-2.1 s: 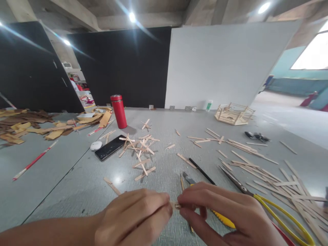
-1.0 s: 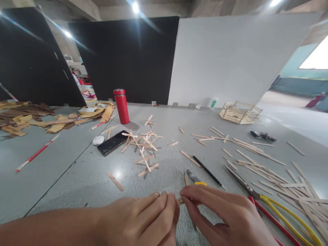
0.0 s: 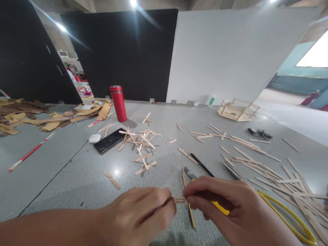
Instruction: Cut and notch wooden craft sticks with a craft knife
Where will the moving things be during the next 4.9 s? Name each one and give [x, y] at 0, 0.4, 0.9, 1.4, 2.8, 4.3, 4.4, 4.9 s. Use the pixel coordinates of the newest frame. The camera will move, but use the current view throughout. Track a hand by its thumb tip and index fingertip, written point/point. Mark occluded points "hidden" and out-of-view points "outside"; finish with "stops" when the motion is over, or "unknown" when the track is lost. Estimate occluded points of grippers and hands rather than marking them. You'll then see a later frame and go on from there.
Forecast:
wooden craft stick: [179, 200] [176, 200] [163, 196] [161, 200] [158, 206] stops
large yellow utility knife: [216, 204] [216, 204] [216, 204] [235, 192] [177, 212] [175, 213] [172, 216] [180, 215]
left hand: [161, 218]/[176, 210] [160, 221]/[176, 208] [161, 197]/[163, 195] [158, 199]/[152, 199] stops
right hand: [188, 193]/[184, 202] [180, 199]/[176, 209] [217, 170]/[196, 167] [221, 186]/[216, 177] [167, 204]/[162, 208] [167, 207]/[160, 208] [167, 208]/[159, 208] [167, 204]/[164, 208]

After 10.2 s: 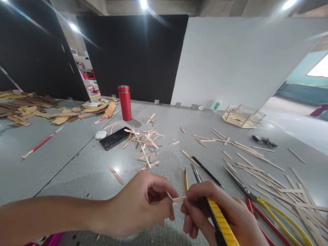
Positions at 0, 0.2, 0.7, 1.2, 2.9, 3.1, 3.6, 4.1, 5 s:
wooden craft stick: [179, 200] [181, 202] [181, 192] [179, 191] [169, 191] [169, 190] [168, 187] [172, 192] [170, 187]
large yellow utility knife: [216, 217] [215, 219] [219, 210] [224, 190] [207, 190] [207, 191] [203, 170] [191, 166] [189, 161]
left hand: [178, 206]/[182, 210] [183, 210]/[181, 215] [179, 189]/[179, 198] [171, 188]/[169, 197] [165, 213]/[179, 196] [164, 213]/[180, 195] [149, 215]/[176, 201] [159, 217]/[179, 211] [163, 211]/[178, 199]
right hand: [187, 198]/[188, 208] [186, 199]/[187, 209] [190, 184]/[188, 192] [196, 171]/[196, 166] [174, 186]/[178, 195] [174, 182]/[179, 196] [178, 171]/[180, 176] [176, 172]/[185, 198] [178, 167]/[182, 191]

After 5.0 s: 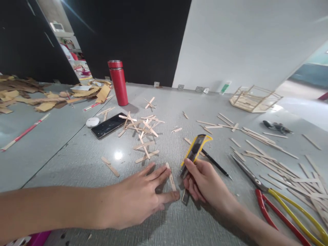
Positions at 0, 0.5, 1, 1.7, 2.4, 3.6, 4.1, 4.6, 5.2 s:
wooden craft stick: [172, 180] [174, 184] [173, 187] [177, 190] stops
large yellow utility knife: [195, 151] [241, 187] [209, 149] [200, 199] [193, 200] [191, 197] [180, 187] [194, 204] [195, 195]
slim yellow craft knife: [186, 194] [186, 194] [186, 194] [186, 194] [186, 194] [186, 194] [186, 194] [186, 194] [188, 175]
left hand: [164, 206]/[181, 193] [166, 205]/[165, 205] [168, 212]/[181, 196] outside/[189, 202] outside/[189, 199] outside/[189, 200] [178, 245]/[187, 199] outside/[188, 200] outside/[193, 197]
right hand: [182, 158]/[185, 184] [198, 165]/[198, 159] [237, 139]/[225, 140] [196, 199]/[185, 183] [191, 200]/[177, 191] [193, 198]/[178, 190] [178, 204]/[174, 194] [187, 189]/[187, 202] [198, 210]/[177, 183]

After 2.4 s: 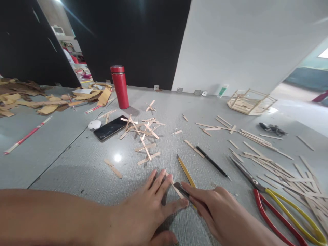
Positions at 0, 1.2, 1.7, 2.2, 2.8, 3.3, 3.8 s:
large yellow utility knife: [194, 200] [192, 197] [181, 188] [195, 204] [195, 196] [217, 219] [195, 178]
left hand: [180, 245]/[190, 199] [181, 245]/[190, 200] [180, 243]/[188, 199] [181, 245]/[189, 200] outside/[194, 197] outside/[191, 200] [159, 189]/[166, 199]
right hand: [192, 200]/[178, 192] [193, 198]/[179, 191] [180, 205]/[175, 195] [187, 189]/[188, 202] [199, 210]/[178, 184] [187, 186]/[176, 185] [198, 182]/[190, 184]

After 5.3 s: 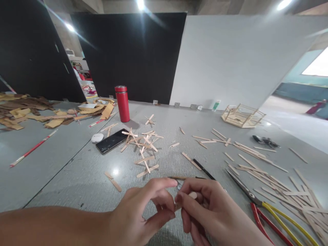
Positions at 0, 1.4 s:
wooden craft stick: [182, 201] [181, 208]
left hand: [172, 216]/[178, 186] [166, 217]/[173, 196]
right hand: [170, 193]/[180, 212] [173, 192]/[184, 217]

